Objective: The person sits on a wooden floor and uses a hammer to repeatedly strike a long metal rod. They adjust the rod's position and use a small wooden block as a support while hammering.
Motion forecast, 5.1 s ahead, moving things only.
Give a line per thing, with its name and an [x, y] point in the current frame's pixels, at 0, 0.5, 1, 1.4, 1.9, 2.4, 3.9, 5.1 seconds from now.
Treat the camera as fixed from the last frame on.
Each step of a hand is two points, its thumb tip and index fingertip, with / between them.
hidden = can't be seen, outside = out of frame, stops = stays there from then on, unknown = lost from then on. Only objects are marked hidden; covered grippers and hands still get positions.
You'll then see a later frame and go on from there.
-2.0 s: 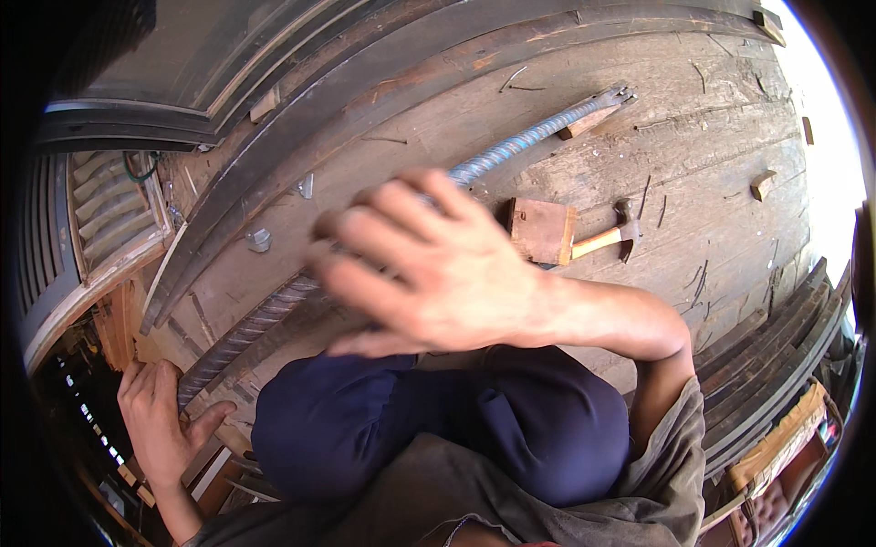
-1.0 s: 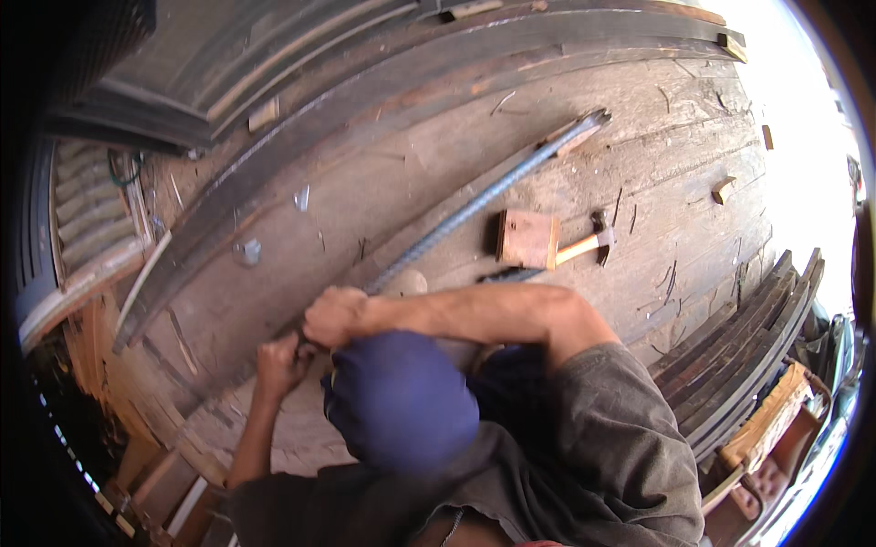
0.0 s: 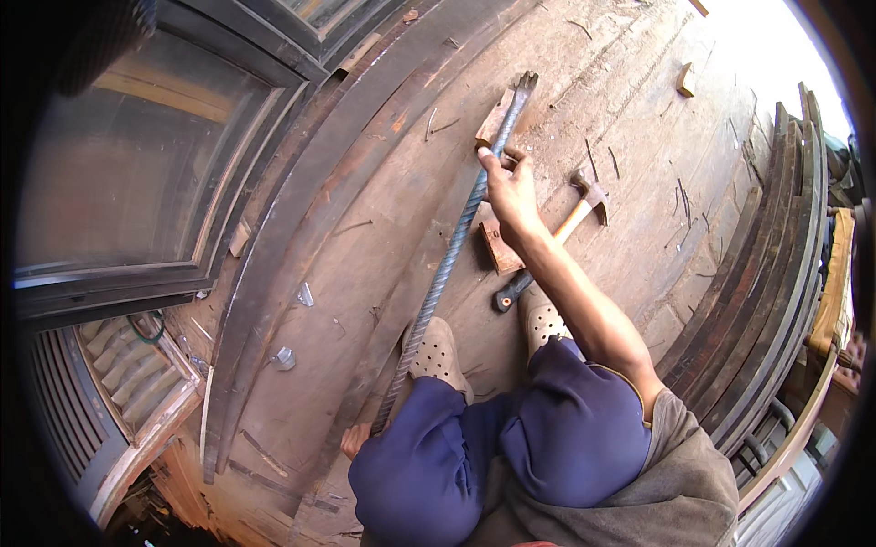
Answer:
long ribbed steel crowbar: [446, 267] [431, 292] [447, 318] [421, 332] [423, 326] [419, 328] [381, 200] [431, 274]
left hand: [369, 438]/[355, 425] [355, 483]/[343, 476] [343, 479]/[330, 478] [319, 514]/[297, 517] [320, 510]/[299, 512] [318, 508]/[294, 512] [266, 533]/[207, 482] [362, 506]/[348, 496]
right hand: [481, 152]/[502, 152] [454, 210]/[456, 215] [489, 219]/[480, 229] [466, 242]/[487, 240] [466, 157]/[467, 134] [493, 188]/[515, 191] [485, 104]/[468, 123] [320, 470]/[374, 454]

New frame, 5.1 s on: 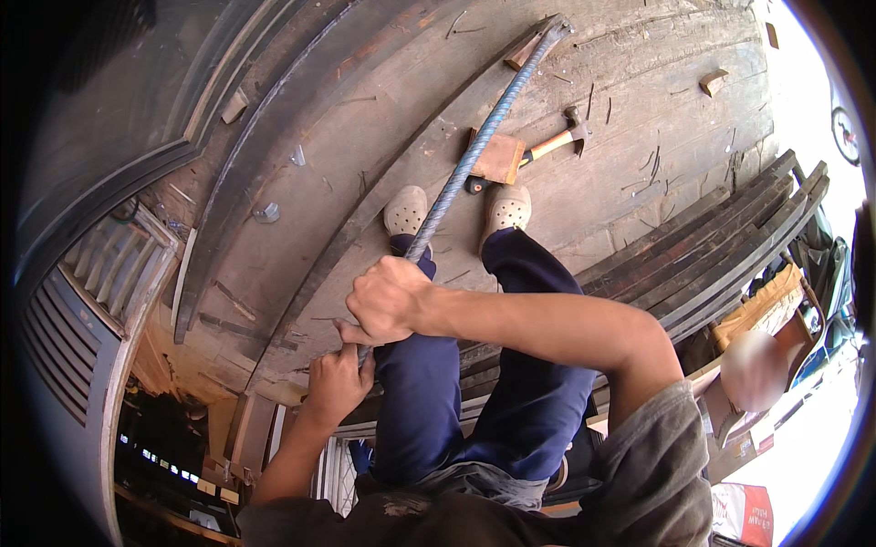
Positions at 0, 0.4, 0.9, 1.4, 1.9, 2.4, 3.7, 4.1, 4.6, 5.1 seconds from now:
long ribbed steel crowbar: [452, 189] [450, 176] [439, 168] [446, 157] [459, 148] [469, 233] [618, 288] [507, 212] [477, 217] [477, 202]
left hand: [365, 349]/[354, 341] [363, 307]/[354, 302] [374, 282]/[341, 269] [387, 249]/[368, 239] [390, 246]/[378, 237] [407, 380]/[395, 379] [545, 475]/[596, 461] [445, 400]/[421, 393] [416, 374]/[393, 358] [411, 348]/[392, 334]
right hand: [346, 325]/[381, 309] [355, 297]/[375, 280] [346, 245]/[364, 230] [396, 204]/[404, 186] [461, 147]/[443, 158] [457, 238]/[446, 255] [579, 166]/[564, 155] [493, 215]/[498, 221] [446, 241]/[448, 255] [431, 253]/[441, 265]

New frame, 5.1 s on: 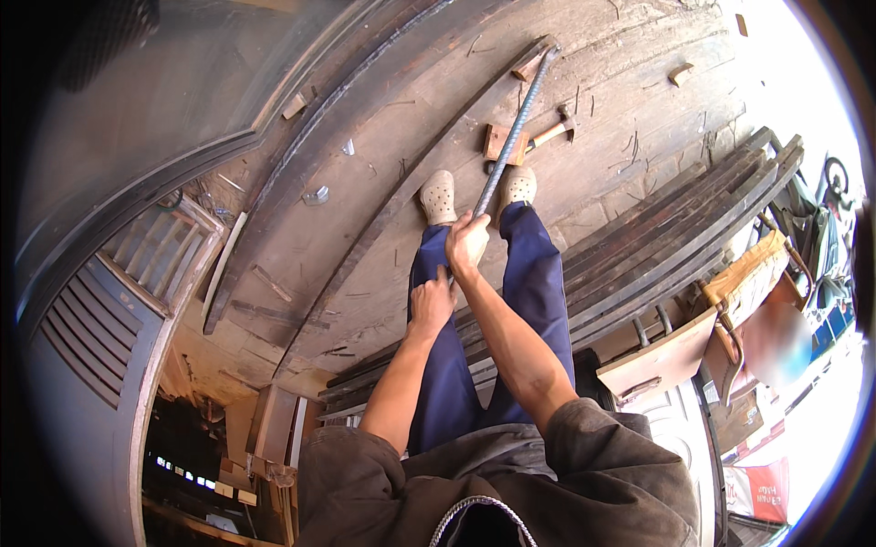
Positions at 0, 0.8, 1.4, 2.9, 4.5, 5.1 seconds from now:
long ribbed steel crowbar: [497, 172] [463, 181] [454, 260] [490, 269] [464, 328] [406, 332]
small wedge-shaped wooden block: [528, 66] [528, 66] [528, 66] [480, 163] [414, 185] [414, 185]
left hand: [455, 283]/[440, 274] [420, 250]/[405, 249] [445, 360]/[435, 363] [520, 390]/[525, 403] [551, 414]/[563, 420] [457, 392]/[460, 408]
right hand: [467, 211]/[473, 220] [434, 199]/[433, 207] [442, 281]/[438, 302] [492, 171]/[499, 159] [514, 306]/[518, 303] [449, 293]/[447, 286]

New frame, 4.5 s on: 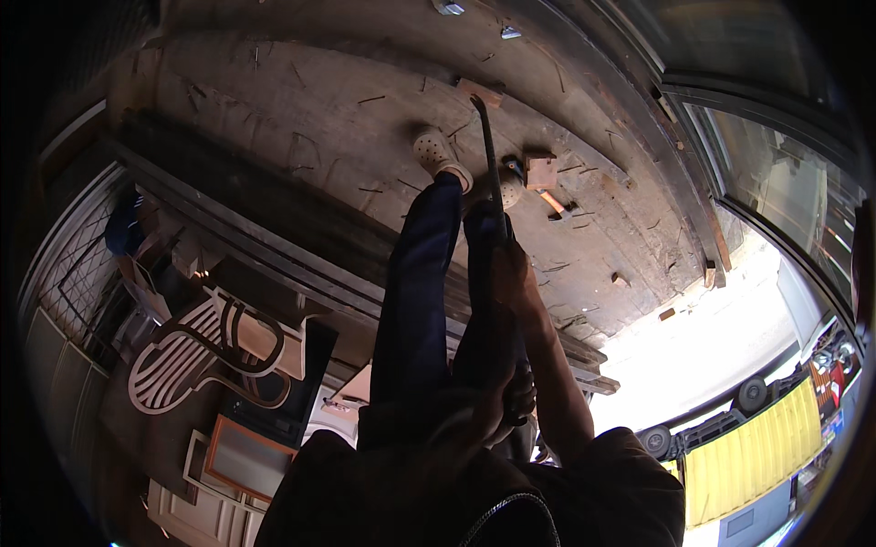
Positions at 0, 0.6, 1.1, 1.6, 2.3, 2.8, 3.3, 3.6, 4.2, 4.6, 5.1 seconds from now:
long ribbed steel crowbar: [500, 219] [481, 162] [518, 155] [581, 179] [563, 195] [570, 163] [575, 156] [568, 164] [565, 160] [562, 157] [569, 153]
left hand: [518, 357]/[528, 370] [498, 261]/[507, 279] [579, 252]/[594, 275] [630, 257]/[644, 259] [569, 199]/[585, 212] [594, 182]/[589, 178] [605, 172]/[600, 171] [601, 177]/[598, 179] [595, 178]/[598, 185] [600, 178]/[598, 180] [596, 168]/[609, 176]
right hand: [497, 248]/[494, 249] [476, 179]/[477, 173] [516, 174]/[519, 176] [621, 237]/[629, 246] [609, 254]/[614, 250] [630, 228]/[640, 232] [640, 217]/[650, 222] [637, 228]/[641, 227] [636, 224]/[640, 223] [640, 220]/[643, 218] [638, 209]/[644, 208]

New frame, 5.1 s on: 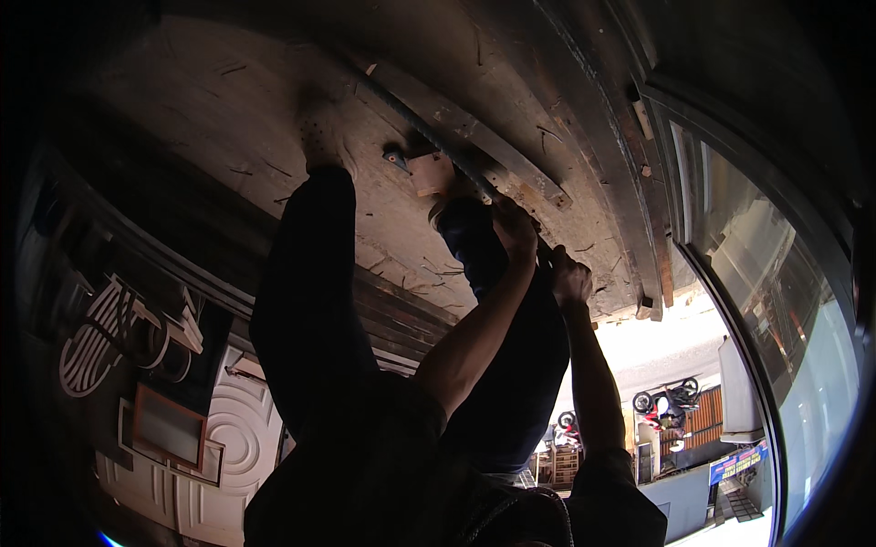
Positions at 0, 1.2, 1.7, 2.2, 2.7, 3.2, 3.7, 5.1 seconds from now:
long ribbed steel crowbar: [461, 164] [392, 180] [414, 174] [414, 182] [450, 165] [398, 185] [387, 183] [420, 194]
small wedge-shaped wooden block: [363, 72] [337, 75] [334, 66] [337, 55] [338, 58] [337, 60] [336, 49] [345, 55]
left hand: [495, 195]/[515, 205] [316, 96]/[322, 91] [304, 77]/[313, 69] [317, 69]/[322, 64] [309, 71]/[323, 68] [316, 74]/[322, 71] [312, 68]/[322, 62] [326, 67]/[336, 62]
right hand: [547, 260]/[557, 260] [479, 432]/[491, 444] [461, 485]/[464, 492] [469, 510]/[476, 510] [554, 329]/[561, 336] [502, 423]/[512, 432] [459, 479]/[468, 484] [477, 421]/[485, 430]

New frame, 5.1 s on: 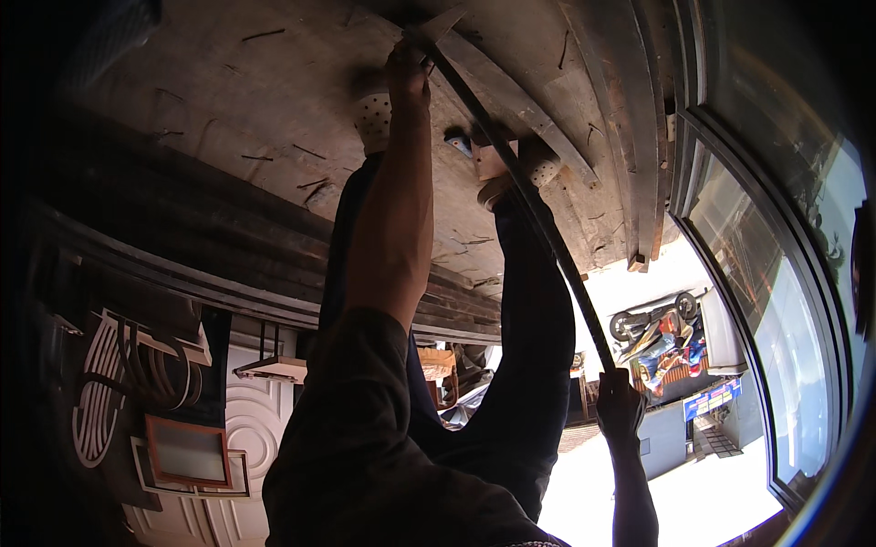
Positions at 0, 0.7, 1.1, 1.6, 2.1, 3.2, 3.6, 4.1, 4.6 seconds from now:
long ribbed steel crowbar: [527, 190] [525, 210] [530, 176] [526, 157] [542, 178] [492, 125] [505, 141] [561, 232] [429, 212]
small wedge-shaped wooden block: [435, 30] [430, 29] [441, 35] [445, 37] [411, 28] [416, 19] [410, 27] [379, 161] [231, 141]
left hand: [407, 39]/[413, 34] [405, 42]/[405, 33] [410, 44]/[416, 39] [414, 45]/[418, 37] [392, 39]/[389, 28] [392, 32]/[388, 28] [406, 32]/[399, 32] [366, 174]/[354, 176] [222, 170]/[216, 167]
right hand: [604, 375]/[610, 380] [609, 452]/[623, 427] [613, 369]/[621, 356] [602, 302]/[610, 304] [634, 349]/[639, 355] [570, 207]/[577, 208] [567, 242]/[570, 252] [569, 378]/[568, 375] [500, 442]/[495, 436]

